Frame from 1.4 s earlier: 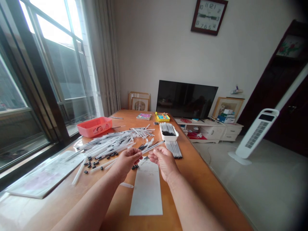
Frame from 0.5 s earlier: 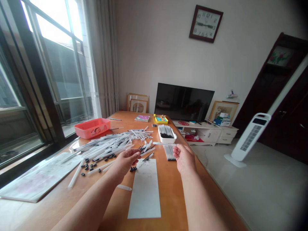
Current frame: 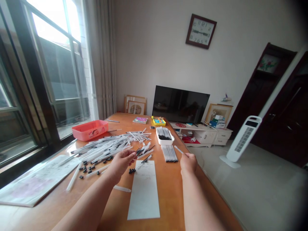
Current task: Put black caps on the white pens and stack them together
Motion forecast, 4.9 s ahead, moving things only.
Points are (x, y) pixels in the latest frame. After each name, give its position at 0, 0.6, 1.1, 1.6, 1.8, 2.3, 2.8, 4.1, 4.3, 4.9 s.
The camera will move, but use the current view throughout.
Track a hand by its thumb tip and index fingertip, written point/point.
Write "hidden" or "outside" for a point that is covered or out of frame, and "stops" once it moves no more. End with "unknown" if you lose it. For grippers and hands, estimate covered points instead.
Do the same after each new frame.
white pen with black cap: (180, 151) (174, 152) (174, 153) (174, 153) hidden hidden hidden hidden hidden hidden
translucent white pen: hidden hidden (115, 164) (115, 164) (115, 164) (123, 159) (143, 158) (154, 153) (158, 150) (161, 148)
left hand: (139, 153)/(138, 155) (137, 152)/(137, 154) (120, 144)/(119, 146) (110, 149)/(109, 148) (115, 160)/(116, 158) (117, 160)/(119, 162) (140, 157)/(141, 159) (118, 159)/(121, 159) (122, 153)/(123, 155) (127, 153)/(128, 155)
right hand: (183, 154)/(183, 155) (178, 158)/(177, 155) (177, 159)/(175, 155) unknown

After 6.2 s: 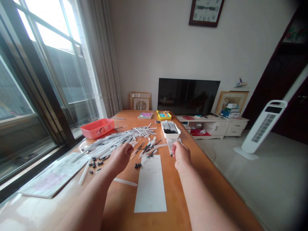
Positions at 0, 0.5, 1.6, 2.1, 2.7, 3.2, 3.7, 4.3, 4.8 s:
translucent white pen: (164, 145) (153, 148) (139, 148) (146, 146) (147, 145) (141, 151) (141, 153) (143, 153) (140, 151)
left hand: (131, 151)/(132, 152) (138, 150)/(137, 151) (144, 151)/(145, 149) (141, 148)/(142, 148) (141, 164)/(141, 164) (133, 145)/(133, 145) (133, 145)/(134, 144) (134, 147)/(134, 146) (130, 144)/(133, 142)
right hand: (174, 143)/(174, 146) (160, 147)/(160, 150) (145, 164)/(146, 163) (147, 157)/(147, 158) (148, 156)/(149, 158) (148, 161)/(146, 162) (149, 161)/(148, 163) (150, 159)/(148, 161) (148, 154)/(147, 161)

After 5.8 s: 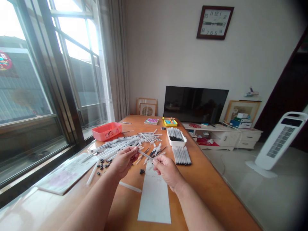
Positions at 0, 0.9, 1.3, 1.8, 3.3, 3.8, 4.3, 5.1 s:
translucent white pen: (146, 155) (146, 156) (146, 157) (147, 161) (168, 159) (168, 156) (168, 154) (167, 151)
right hand: (154, 160)/(154, 164) (151, 160)/(153, 163) (150, 161)/(152, 165) (151, 161)/(150, 172) (170, 150)/(167, 154) (171, 150)/(167, 154) (169, 150)/(167, 155) (167, 149)/(168, 151)

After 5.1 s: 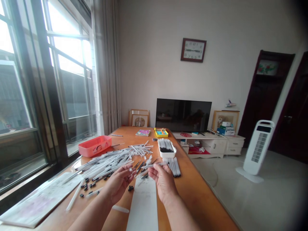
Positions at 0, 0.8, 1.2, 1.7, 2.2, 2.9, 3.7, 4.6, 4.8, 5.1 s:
translucent white pen: (155, 165) (145, 170) (136, 172) (133, 173) (134, 173) (135, 175) (151, 164) (173, 165) hidden hidden
left hand: (133, 171)/(131, 166) (133, 170)/(131, 168) (129, 166)/(127, 165) (129, 164)/(130, 164) (131, 165)/(131, 164) (127, 163)/(125, 162) (127, 162)/(126, 159) (115, 161)/(115, 162) (116, 164)/(115, 163) (126, 176)/(125, 177)
right hand: (155, 163)/(156, 164) (144, 169)/(143, 169) (141, 171)/(138, 172) (136, 178)/(134, 178) (137, 178)/(134, 179) (146, 168)/(139, 177) (154, 170)/(155, 173) (170, 168)/(172, 169) (167, 167)/(167, 168) (157, 170)/(157, 173)

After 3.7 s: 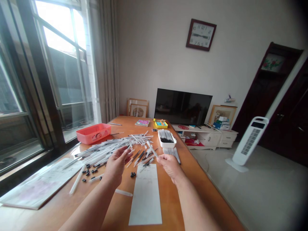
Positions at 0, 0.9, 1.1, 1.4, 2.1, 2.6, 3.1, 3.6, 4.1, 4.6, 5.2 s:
translucent white pen: (154, 152) (174, 154) hidden hidden hidden hidden hidden hidden hidden hidden hidden
thin pen refill: hidden hidden hidden hidden (151, 158) (149, 159) (155, 156) (156, 152) (157, 153) (159, 152) (156, 155)
translucent white pen: hidden hidden hidden hidden hidden hidden hidden hidden hidden (117, 156) (126, 153)
left hand: (131, 149)/(128, 147) (118, 149)/(117, 149) (119, 152)/(117, 151) (128, 163)/(127, 164) (130, 162)/(131, 165) (143, 161)/(142, 164) unknown
right hand: (158, 158)/(157, 161) (171, 157)/(173, 158) (169, 156)/(169, 157) (160, 158)/(159, 161) (154, 161)/(151, 157) (153, 161)/(149, 159) (159, 154)/(155, 156) (157, 156)/(156, 150) (158, 156)/(155, 150) (158, 155)/(155, 153) (156, 154)/(154, 153)

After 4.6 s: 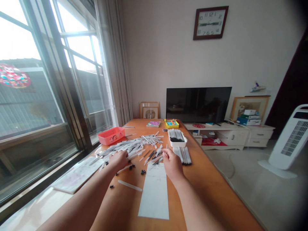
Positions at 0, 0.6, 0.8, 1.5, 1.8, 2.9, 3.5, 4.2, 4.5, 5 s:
thin pen refill: (166, 151) (162, 153) (168, 145) (168, 149) (157, 155) (154, 153) (153, 156) hidden hidden hidden
translucent white pen: (129, 155) (135, 151) (143, 151) (146, 155) (143, 154) (146, 155) (148, 157) (152, 160) (152, 162) (159, 159)
left hand: (127, 159)/(127, 158) (137, 150)/(137, 148) (141, 151)/(140, 151) (143, 154)/(141, 154) (140, 154)/(139, 154) (143, 155)/(142, 155) (147, 156)/(146, 156) (152, 162)/(149, 161) (153, 161)/(153, 163) (143, 172)/(144, 171)
right hand: (165, 153)/(162, 151) (162, 152)/(160, 152) (165, 148)/(161, 150) (165, 149)/(165, 149) (159, 156)/(156, 154) (161, 150)/(158, 150) (153, 156)/(153, 155) (157, 153)/(156, 156) (154, 156)/(154, 159) (157, 154)/(156, 152)

